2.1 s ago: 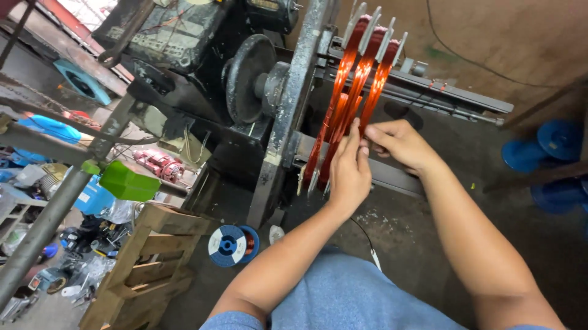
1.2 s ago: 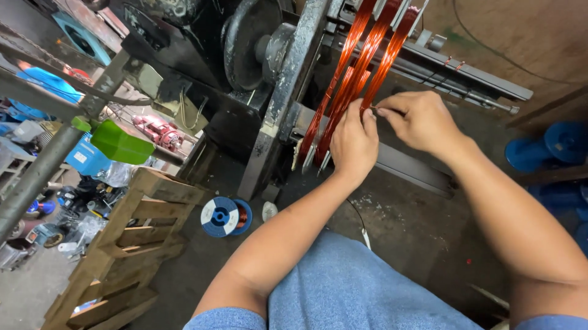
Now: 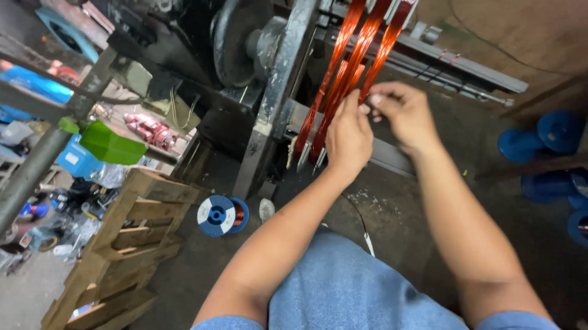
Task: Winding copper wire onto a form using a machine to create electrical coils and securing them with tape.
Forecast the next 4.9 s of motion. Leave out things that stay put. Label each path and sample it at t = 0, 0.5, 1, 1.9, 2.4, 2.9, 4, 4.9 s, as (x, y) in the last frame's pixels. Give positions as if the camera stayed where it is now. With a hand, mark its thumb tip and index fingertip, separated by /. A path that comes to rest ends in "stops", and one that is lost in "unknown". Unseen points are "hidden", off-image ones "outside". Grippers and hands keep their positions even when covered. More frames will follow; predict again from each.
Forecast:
yellow-handled snips: hidden hidden hidden hidden hidden (451, 16) (322, 206) (292, 224)
feed wire with white sleeve: (364, 227) (364, 227) (364, 227) (364, 227) (364, 227) (336, 244) (299, 236) (299, 250)
left hand: (361, 111)/(359, 91) (358, 101)/(361, 92) (359, 101)/(367, 101) (376, 112)/(361, 84) (281, 166)/(283, 169) (299, 170)/(316, 166) (283, 200)/(294, 205) (269, 216)/(273, 223)
right hand: (376, 97)/(374, 86) (361, 84)/(364, 84) (379, 93)/(365, 88) (371, 79)/(361, 72) unknown

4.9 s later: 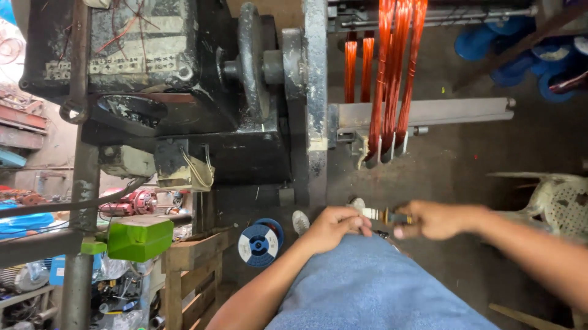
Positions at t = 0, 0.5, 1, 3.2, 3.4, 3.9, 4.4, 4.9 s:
yellow-handled snips: (390, 216) (213, 24) hidden hidden hidden hidden outside outside
short copper tie wire: hidden hidden hidden hidden hidden hidden (189, 170) (425, 75)
feed wire with white sleeve: (379, 234) (337, 226) (316, 221) hidden hidden hidden hidden hidden
left hand: (364, 221)/(372, 224) (279, 213)/(296, 206) (247, 218)/(262, 212) (207, 236)/(208, 226) (204, 204)/(202, 194) (202, 184)/(208, 186) (214, 195)/(196, 181) (429, 113)/(404, 69)
right hand: (392, 235)/(409, 234) (272, 69)/(298, 74) unknown

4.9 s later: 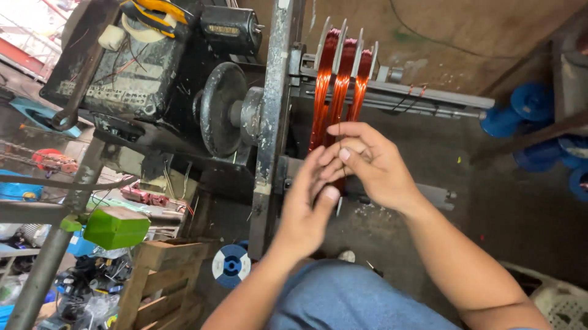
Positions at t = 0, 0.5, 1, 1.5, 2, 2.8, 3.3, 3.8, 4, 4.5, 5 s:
winding form with copper coils: (338, 105) (338, 105) (338, 105) (338, 105) (338, 105) (338, 105) (338, 105) (338, 105) (338, 105) (338, 105) (328, 115)
short copper tie wire: (338, 158) (349, 134) (335, 155) (323, 152) (337, 148) (323, 140) (334, 146) (331, 147) (330, 147) (328, 145) hidden
left hand: (332, 191)/(320, 149) (346, 174)/(323, 144) (336, 159)/(321, 144) (331, 165)/(327, 149) (332, 149)/(327, 144) (334, 155)/(327, 148) (330, 151)/(322, 140) (329, 151)/(325, 141) (327, 153)/(324, 142) (331, 156)/(322, 146) (274, 207)/(255, 205)
right hand: (342, 152)/(329, 133) (355, 146)/(353, 146) (343, 153)/(332, 150) (323, 147)/(343, 157) (344, 152)/(338, 149) (314, 133)/(323, 123) (339, 137)/(345, 130) (330, 146)/(321, 139) (338, 151)/(330, 144) (330, 151)/(327, 137) (427, 84)/(420, 86)

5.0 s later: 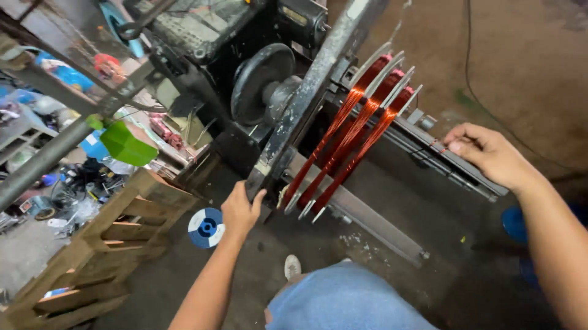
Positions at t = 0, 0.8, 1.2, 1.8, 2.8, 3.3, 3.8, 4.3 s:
copper lead wire end: (439, 144) (480, 140) (446, 138) (449, 97) (444, 95) (443, 86) (437, 69) (440, 80)
left hand: (265, 191)/(250, 182) (387, 119)/(398, 119) (407, 117)/(404, 122) (419, 105)/(430, 103) (431, 95)/(447, 80) (425, 99)/(444, 83) (425, 89)/(441, 78) (427, 87)/(439, 79)
right hand: (453, 145)/(446, 144) (549, 189)/(560, 162) (556, 211)/(539, 205) (465, 86)/(467, 84) (453, 128)/(453, 124) (473, 138)/(455, 115) (465, 80)/(470, 72) (459, 90)/(443, 64)

